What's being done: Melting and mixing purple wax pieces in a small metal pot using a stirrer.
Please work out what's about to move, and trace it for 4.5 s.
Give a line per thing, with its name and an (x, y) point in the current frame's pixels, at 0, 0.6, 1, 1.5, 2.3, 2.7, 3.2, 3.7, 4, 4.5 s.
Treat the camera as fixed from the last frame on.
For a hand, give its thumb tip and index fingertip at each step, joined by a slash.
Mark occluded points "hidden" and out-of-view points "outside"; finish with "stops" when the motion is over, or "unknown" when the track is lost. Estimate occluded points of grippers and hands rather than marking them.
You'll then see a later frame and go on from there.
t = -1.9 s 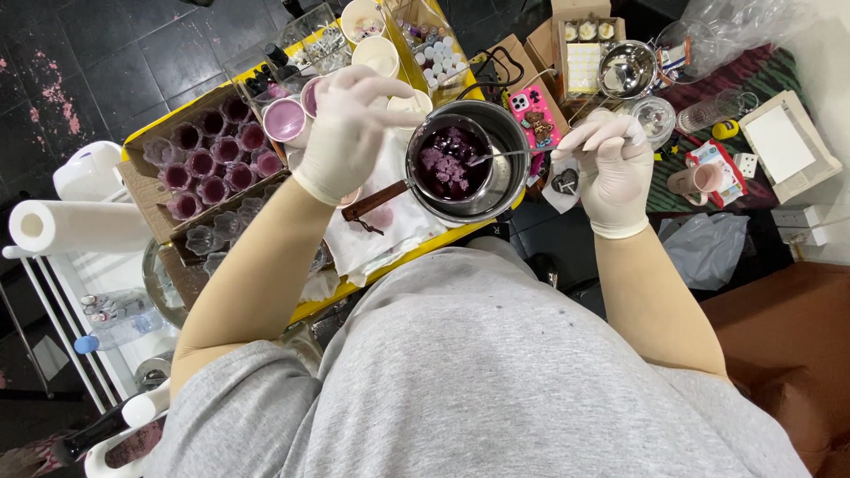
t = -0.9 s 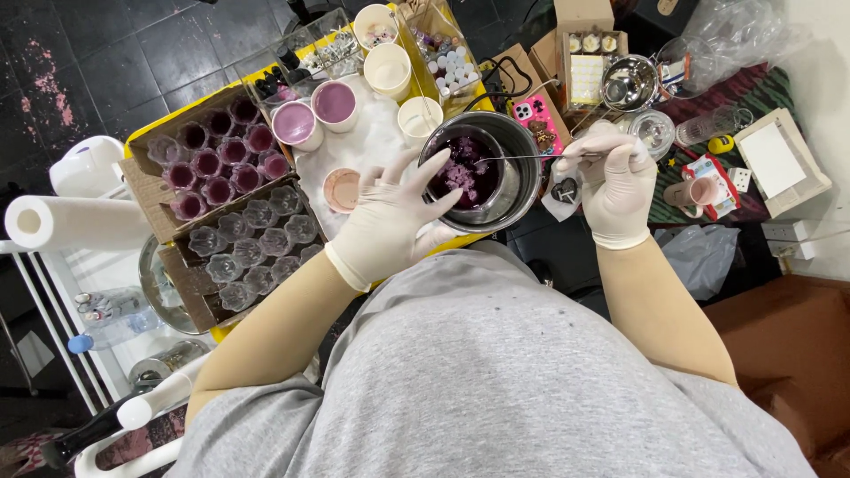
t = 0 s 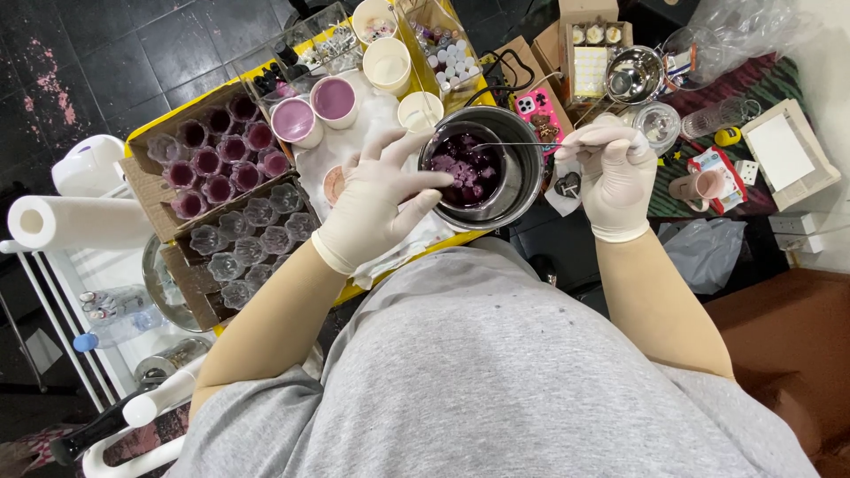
metal stirring spoon: (518, 145) (517, 152) (496, 194) (500, 197) (507, 191) (515, 184) (512, 192) (520, 171) (525, 168) (523, 159)
left hand: (437, 205)/(448, 188) (458, 213)/(411, 75) (459, 203)/(419, 73) (450, 189)/(412, 78) (444, 210)/(384, 73) (381, 142)/(448, 112) (412, 133)/(454, 133) (438, 155)/(468, 171) (393, 126)/(455, 139) (316, 123)/(422, 155)
right hand: (618, 147)/(587, 142) (618, 160)/(581, 157) (542, 247)/(531, 230) (539, 266)/(537, 241) (551, 241)/(538, 225) (599, 209)/(567, 202) (616, 204)/(581, 202) (629, 170)/(595, 170) (639, 164)/(599, 168) (625, 162)/(586, 155)

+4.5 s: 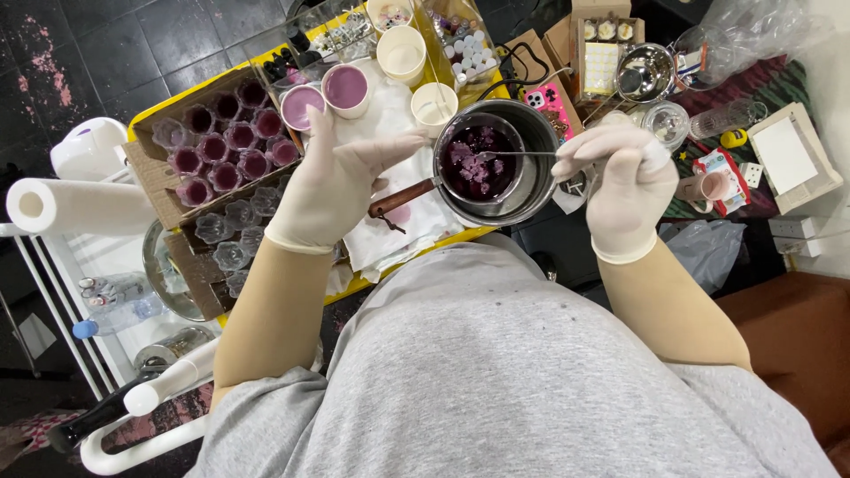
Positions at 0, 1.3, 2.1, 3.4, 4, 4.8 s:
metal stirring spoon: (525, 154) (526, 149) (518, 173) (509, 185) (517, 186) hidden
left hand: (313, 110)/(421, 147) (475, 171)/(482, 184) (470, 194)/(487, 173) (397, 142)/(380, 25) (443, 124)/(452, 58) (419, 210)/(390, 195)
right hand: (629, 160)/(589, 152) (611, 146)/(584, 149) (555, 220)/(554, 210) (517, 240)/(528, 227) (570, 208)/(555, 203) (477, 105)/(482, 105)

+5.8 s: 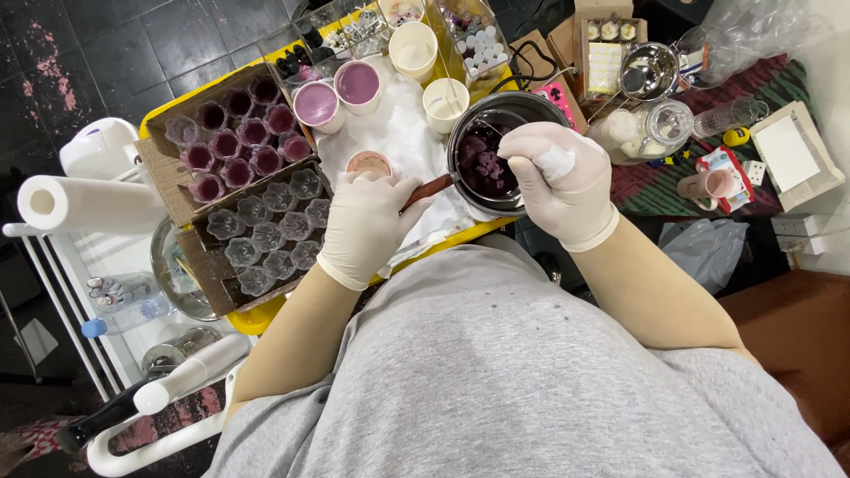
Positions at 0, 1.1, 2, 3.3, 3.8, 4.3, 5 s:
metal stirring spoon: hidden hidden hidden (493, 195) (479, 202) (494, 205) (541, 134)
right hand: (504, 154)/(506, 150) (463, 147)/(476, 148) (480, 169)/(490, 162) (499, 209)/(505, 210) (499, 238)/(502, 239) (517, 249)/(515, 247) (622, 133)/(597, 147)

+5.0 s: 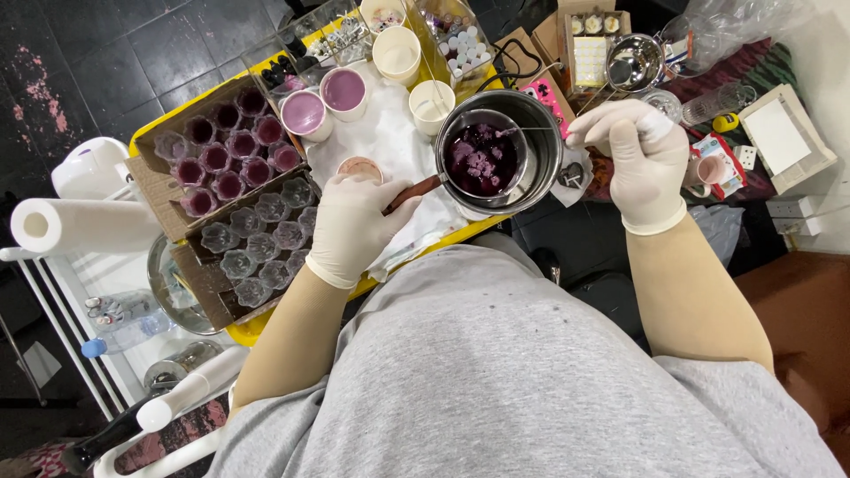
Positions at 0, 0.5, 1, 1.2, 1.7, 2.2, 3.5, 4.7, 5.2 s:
metal stirring spoon: (537, 129) (539, 152) (520, 144) (514, 163) (502, 154) (498, 153) (494, 190) (492, 197) (524, 148)
right hand: (617, 122)/(593, 138) (595, 155)/(586, 171) (570, 155)/(562, 169) (540, 188)/(545, 188) (517, 177)/(519, 177) (513, 175)/(518, 171) (513, 205)/(514, 207) (517, 215)/(517, 215) (614, 138)/(589, 151)

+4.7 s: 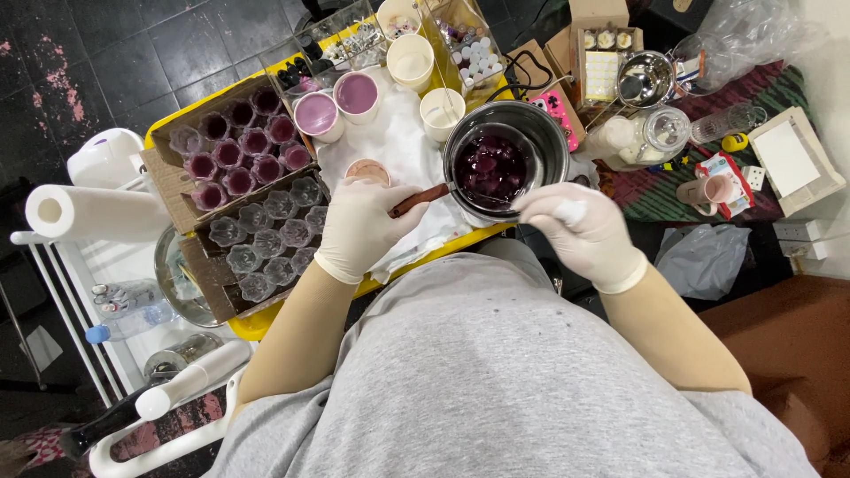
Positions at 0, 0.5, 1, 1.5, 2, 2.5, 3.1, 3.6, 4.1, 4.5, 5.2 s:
metal stirring spoon: (503, 200) (537, 153) (536, 149) (535, 155) (539, 151) (520, 168) (514, 150) (516, 173) (523, 168) (547, 162) (508, 151)
paper cup with pale pink wax: (368, 175) (368, 175) (368, 175) (365, 180) (349, 173) (397, 147) (457, 141) (462, 133) (473, 124) (467, 120) (463, 148)
left hand: (423, 205)/(420, 201) (422, 205)/(415, 184) (387, 185)/(390, 168) (384, 217)/(341, 150) (371, 190)/(312, 131) (401, 177)/(390, 108) (446, 165)/(468, 108) (458, 146)/(473, 92) (468, 137)/(485, 82) (454, 147)/(477, 81) (463, 171)/(475, 116)
right hand: (528, 219)/(528, 219) (628, 146)/(602, 158) (631, 133)/(604, 145) (624, 139)/(611, 131) (637, 143)/(616, 139) (561, 189)/(555, 177) (550, 176)/(549, 169) (548, 196)/(546, 191) (566, 189)/(562, 185) (609, 190)/(599, 185) (558, 217)/(548, 198)

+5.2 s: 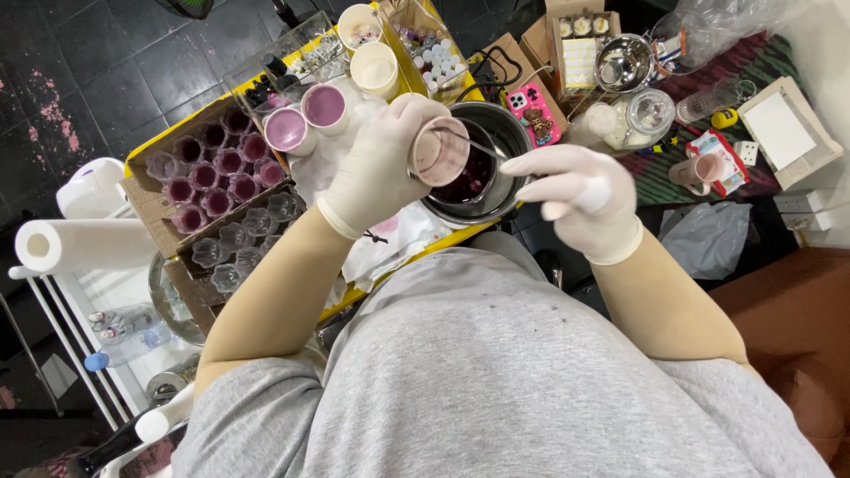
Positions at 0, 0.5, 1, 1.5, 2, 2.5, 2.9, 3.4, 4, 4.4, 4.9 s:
metal stirring spoon: (481, 150) (460, 166) (455, 175) (454, 183) (451, 178) (479, 157) (485, 166) (488, 185) (485, 167) (479, 157) (464, 170)
paper cup with pale pink wax: (438, 150) (433, 162) (435, 172) (437, 183) (440, 183) (448, 166) (455, 165) (455, 172) (456, 178) (442, 179) (440, 181)
left hand: (442, 173)/(448, 119) (438, 187)/(439, 128) (431, 204)/(447, 138) (430, 217)/(453, 150) (433, 216)/(453, 149) (443, 204)/(454, 130) (459, 197)/(456, 126) (472, 192)/(448, 133) (473, 191)/(448, 140) (463, 185)/(426, 144) (457, 191)/(428, 145)
right hand: (534, 211)/(524, 194) (494, 251)/(501, 217) (481, 230)/(486, 210) (487, 204)/(489, 191) (473, 206)/(481, 186) (554, 191)/(537, 170) (531, 192)/(526, 173) (553, 239)/(537, 200) (567, 131)/(544, 138) (584, 168)/(555, 157) (544, 184)/(531, 165)

